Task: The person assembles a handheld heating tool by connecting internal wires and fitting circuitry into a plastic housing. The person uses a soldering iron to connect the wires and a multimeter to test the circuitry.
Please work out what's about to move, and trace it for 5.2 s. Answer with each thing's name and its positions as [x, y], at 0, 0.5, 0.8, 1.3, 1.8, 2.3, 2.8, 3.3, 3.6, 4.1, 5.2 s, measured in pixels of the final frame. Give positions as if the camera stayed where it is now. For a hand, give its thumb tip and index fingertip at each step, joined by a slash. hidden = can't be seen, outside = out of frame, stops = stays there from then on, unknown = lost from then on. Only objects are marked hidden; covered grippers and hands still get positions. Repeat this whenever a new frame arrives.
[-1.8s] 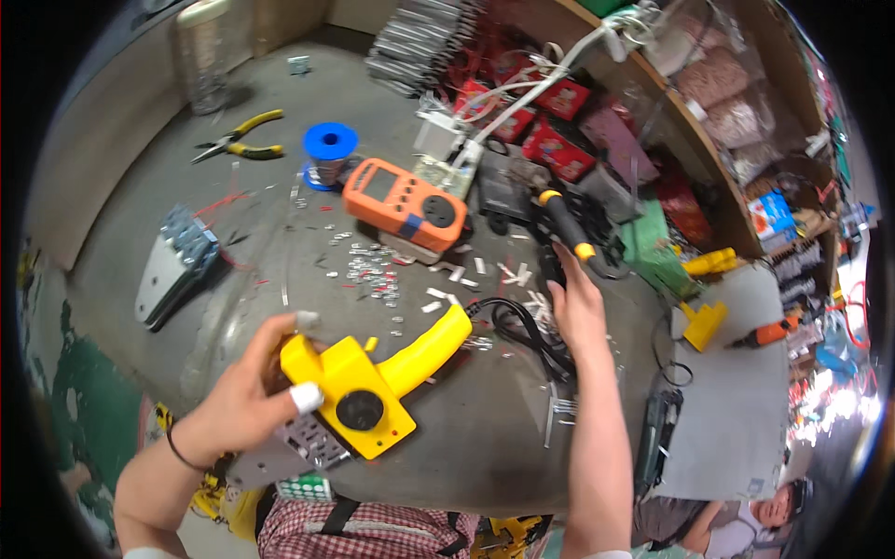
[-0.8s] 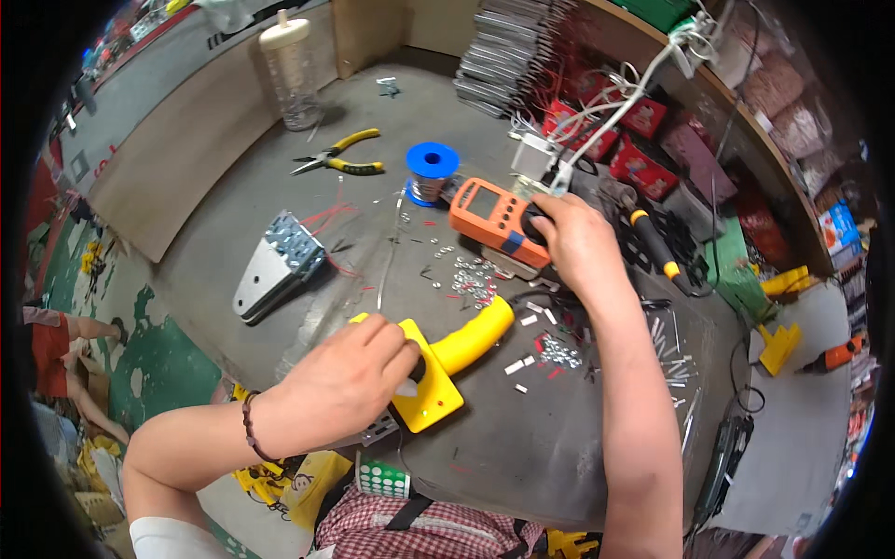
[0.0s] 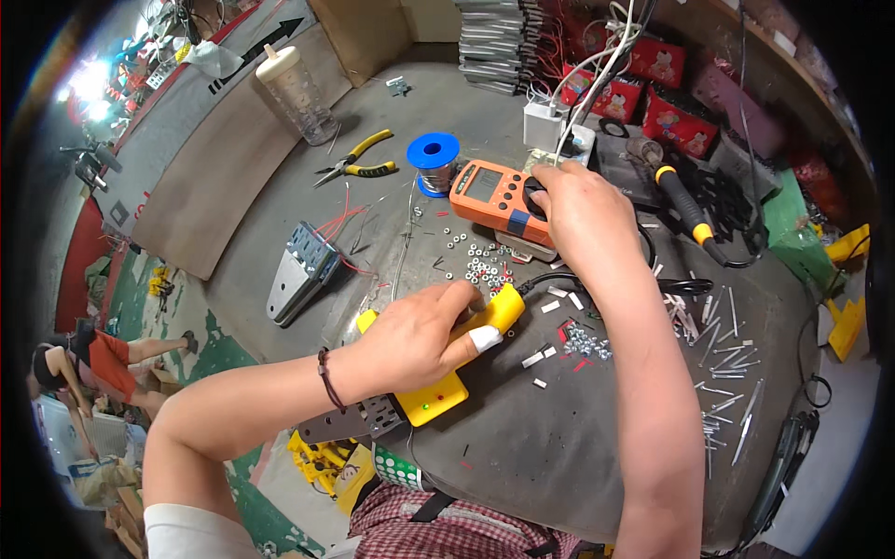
assembled yellow heating tool with black dial: [425, 386] [428, 383] [417, 372] [421, 375] [331, 445] [274, 409] hidden hidden hidden hidden hidden
black power cord with plug: [536, 196] [523, 196] [531, 189] [537, 193] [552, 106] [258, 421] hidden hidden hidden hidden hidden
metal heating plate with perforated guard: [301, 271] [301, 271] [301, 271] [301, 271] [301, 271] [301, 271] [301, 271] [292, 255] [490, 453] [496, 457] hidden
black plastic spacer frame: hidden hidden hidden hidden hidden hidden hidden hidden [704, 237] [591, 441] hidden
left hand: [486, 343]/[471, 305] [476, 334]/[471, 300] [377, 376]/[403, 348] [384, 382]/[411, 371] [398, 352]/[383, 259] [246, 433]/[244, 415] [292, 429]/[294, 421] [307, 291]/[285, 245] [455, 485]/[479, 444] [527, 478]/[547, 477] [531, 499]/[569, 453]
right hand: [547, 197]/[547, 189] [540, 199]/[538, 191] [546, 192]/[542, 189] [540, 194]/[543, 176] [560, 149]/[560, 75] [348, 419]/[325, 378] [444, 431]/[437, 411] [579, 392]/[579, 374] [701, 248]/[701, 240] [603, 465]/[614, 452] [833, 338]/[848, 344]

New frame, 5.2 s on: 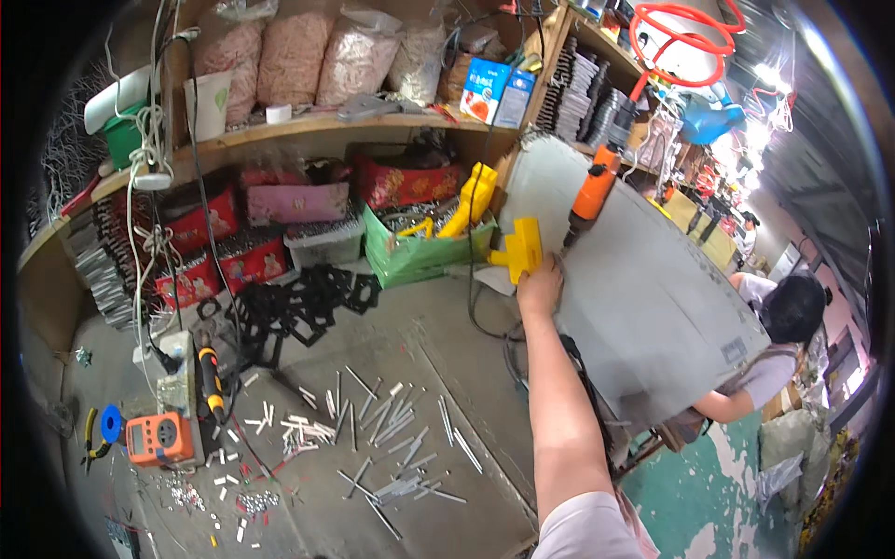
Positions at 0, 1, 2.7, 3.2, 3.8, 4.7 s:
yellow housing half with dial hole: [522, 250] outside outside outside outside outside
yellow housing cover half: [519, 257] outside [506, 341] stops
long silver screw: hidden hidden outside outside [323, 556] hidden
left hand: outside outside/[380, 556] outside/[265, 555] outside outside/[303, 554] outside/[299, 556]
right hand: [517, 274]/[541, 258] outside/[482, 539] outside outside outside/[370, 553] outside/[380, 558]

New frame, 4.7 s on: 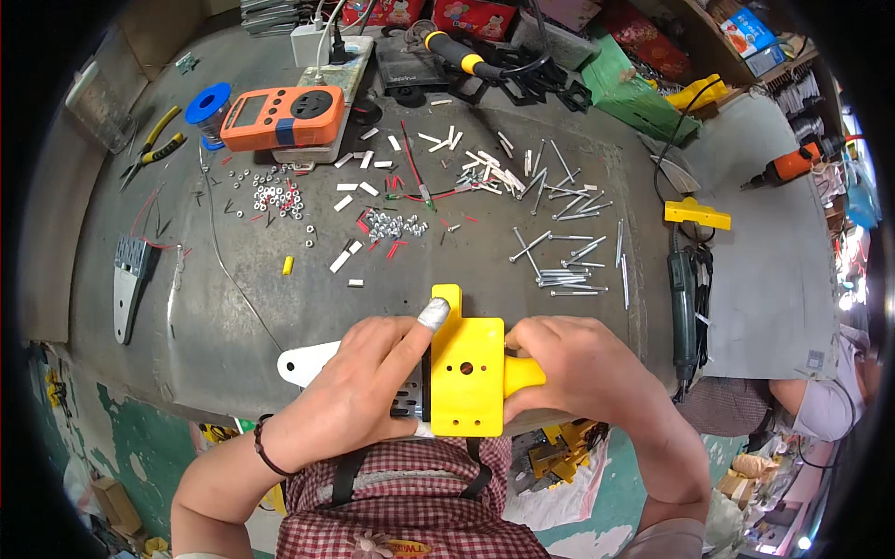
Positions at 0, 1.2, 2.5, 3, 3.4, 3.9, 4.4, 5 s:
metal heating plate with perforated guard: [357, 372] [351, 363] [350, 379] [351, 381] [355, 384] [353, 389] [361, 390] [354, 376]
black plastic spacer frame: [427, 380] [430, 374] [425, 389] [422, 382] [422, 382] [405, 387] [404, 391] [405, 376]
yellow housing half with dial hole: [470, 370] [476, 366] [468, 374] [461, 375] [461, 375] [448, 383] [447, 385] [447, 368]
yellow housing cover half: [696, 214] [770, 178] [660, 201] stops
dark green electric screwdriver: [682, 307] [693, 264] [603, 349] [597, 348] [605, 351] [599, 354] [605, 359] [610, 348]
left hand: [415, 423]/[440, 310] [427, 436]/[420, 315] [431, 448]/[430, 332] [300, 262]/[309, 239] [346, 340]/[337, 332] [366, 365]/[353, 354] [375, 373]/[381, 355] [376, 354]/[377, 326]
right hand: [508, 405]/[527, 350] [670, 268]/[675, 225] [651, 343]/[639, 312] [648, 341]/[637, 312] [648, 342]/[635, 311] [649, 351]/[638, 318] [654, 354]/[646, 324] [670, 347]/[659, 316]

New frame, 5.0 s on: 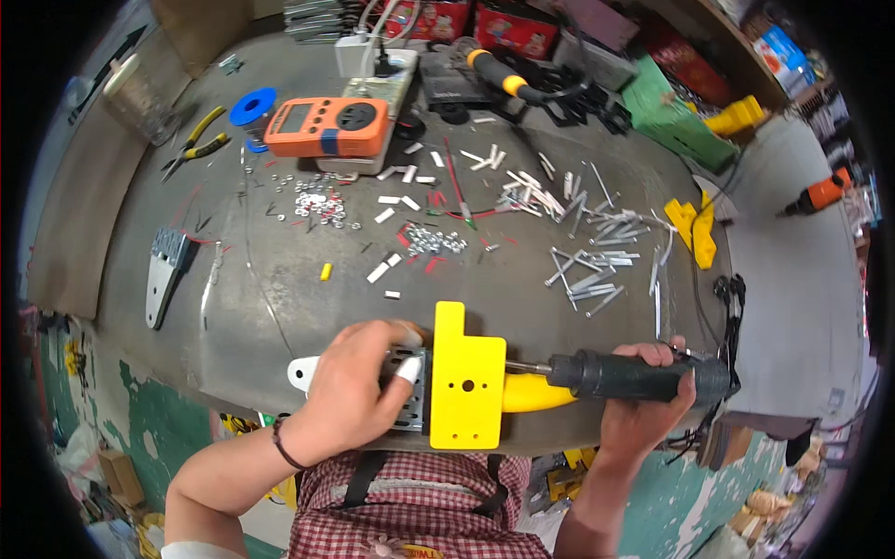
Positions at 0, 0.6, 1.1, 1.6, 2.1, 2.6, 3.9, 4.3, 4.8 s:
black plastic spacer frame: [428, 391] [430, 390] [421, 390] [417, 390] [420, 389] [430, 391] [462, 379] [462, 379] [434, 387]
yellow housing half with dial hole: [470, 387] [472, 387] [463, 388] [463, 388] [463, 388] [471, 391] [494, 384] [494, 384] [476, 379]
dark green electric screwdriver: [633, 377] [624, 431] [618, 429] [613, 430] [618, 432] [626, 430] [684, 359] stops
green and white sticker sheet: [290, 440] [290, 440] [290, 440] [290, 440] [290, 440] [290, 440] [264, 439] [285, 434] hidden
left hand: [402, 367]/[404, 340] [430, 404]/[427, 327] [343, 256]/[351, 245] [386, 429]/[381, 430] [394, 436]/[388, 431] [399, 437]/[398, 427] [310, 444]/[305, 435] [288, 444]/[287, 430] [351, 414]/[379, 337]
right hand: [693, 380]/[685, 347] [678, 434]/[675, 394] [669, 430]/[667, 389] [669, 428]/[665, 391] [675, 433]/[669, 396] [676, 431]/[671, 397] [316, 440]/[313, 431] [338, 408]/[328, 396] [485, 318]/[489, 317]

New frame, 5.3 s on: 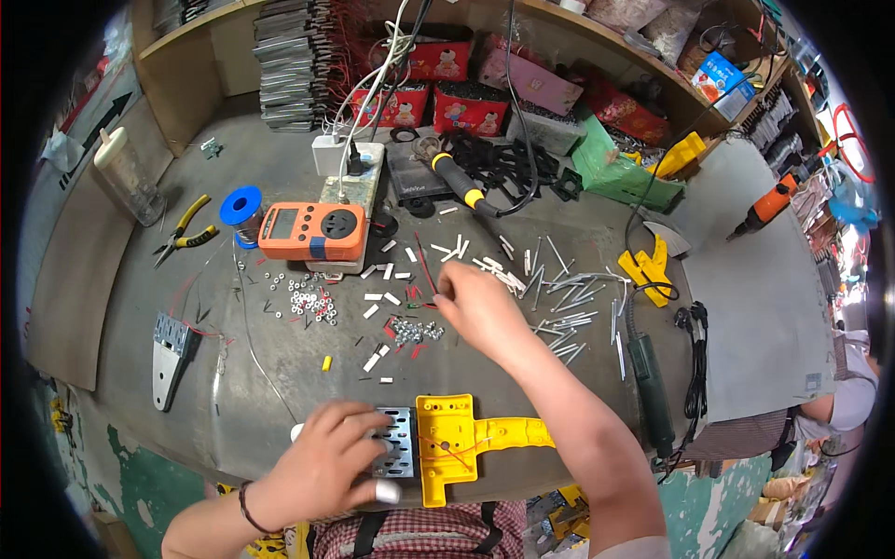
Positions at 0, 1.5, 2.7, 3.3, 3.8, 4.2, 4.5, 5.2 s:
black plastic spacer frame: [415, 442] [421, 444] [415, 443] [414, 440] [411, 430] [413, 432] [413, 421] [418, 425]
yellow housing half with dial hole: [450, 444] [453, 444] [453, 444] [453, 444] [446, 436] [448, 434] [440, 425] [439, 431]
green indicator light with wires: [427, 273] [399, 350] [507, 416] [479, 420] [446, 406] [453, 414] [453, 414] [467, 417]
red indicator light with wires: [422, 263] [385, 331] hidden [358, 379] [357, 376] [361, 420] [447, 475] [428, 497]
left hand: [380, 477]/[380, 447] [362, 287]/[350, 233] [391, 419]/[390, 389] [378, 417]/[381, 405] [382, 419]/[385, 404] [382, 438]/[385, 425] [428, 503]/[441, 481] [426, 452]/[401, 385]
right hand: [439, 301]/[444, 289] [416, 364]/[395, 380] [473, 416]/[471, 403] [459, 417]/[456, 406] [461, 420]/[446, 399] [458, 411]/[457, 392] [455, 500]/[446, 480] [470, 407]/[460, 395]

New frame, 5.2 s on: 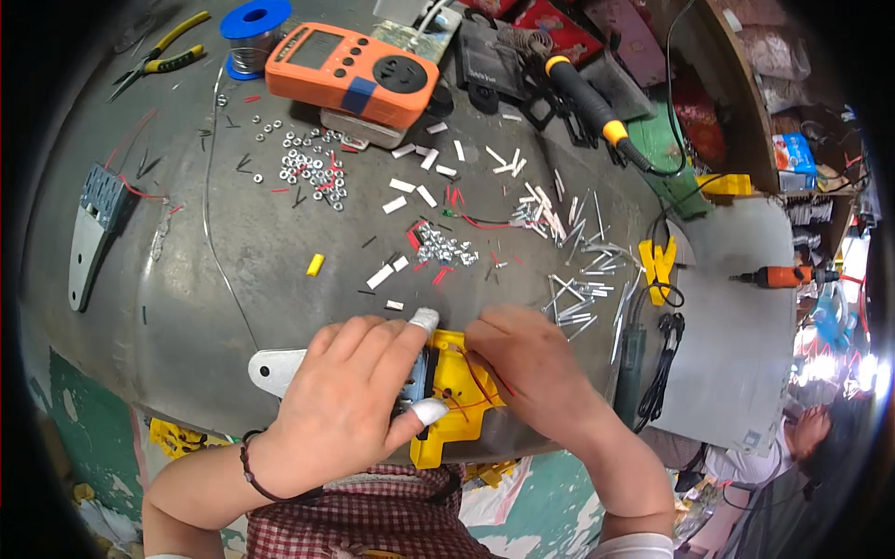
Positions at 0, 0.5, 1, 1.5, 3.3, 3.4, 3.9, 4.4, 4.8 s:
metal heating plate with perforated guard: [352, 380] [351, 421] [329, 431] [351, 436] [389, 452] [390, 457] [418, 483] stops
black plastic spacer frame: [429, 380] hidden hidden hidden [436, 455] [434, 461] [416, 446] stops
yellow housing half with dial hole: [456, 394] [465, 437] [421, 494] [426, 497] [454, 442] stops
green indicator light with wires: [478, 375] [387, 501] [308, 532] hidden [467, 387] [488, 387] [459, 373] [442, 370] [447, 369]
red indicator light with wires: [451, 482] [430, 501] [384, 558] outside hidden [479, 375] [456, 394] [432, 380] [431, 379]
left hand: [427, 413]/[421, 323] [412, 447]/[427, 395] [387, 512]/[378, 480] [387, 525]/[411, 516] [419, 406]/[429, 389] [423, 428]/[439, 407] [409, 423]/[430, 402] [422, 396]/[424, 369] [426, 393]/[425, 370]
right hand: [483, 363]/[476, 346] [532, 479]/[530, 445] [482, 538]/[474, 525] [485, 550]/[477, 542] [444, 388]/[449, 377] [464, 386]/[464, 376] [469, 387]/[479, 378] [438, 398]/[446, 391] [446, 397]/[451, 394]

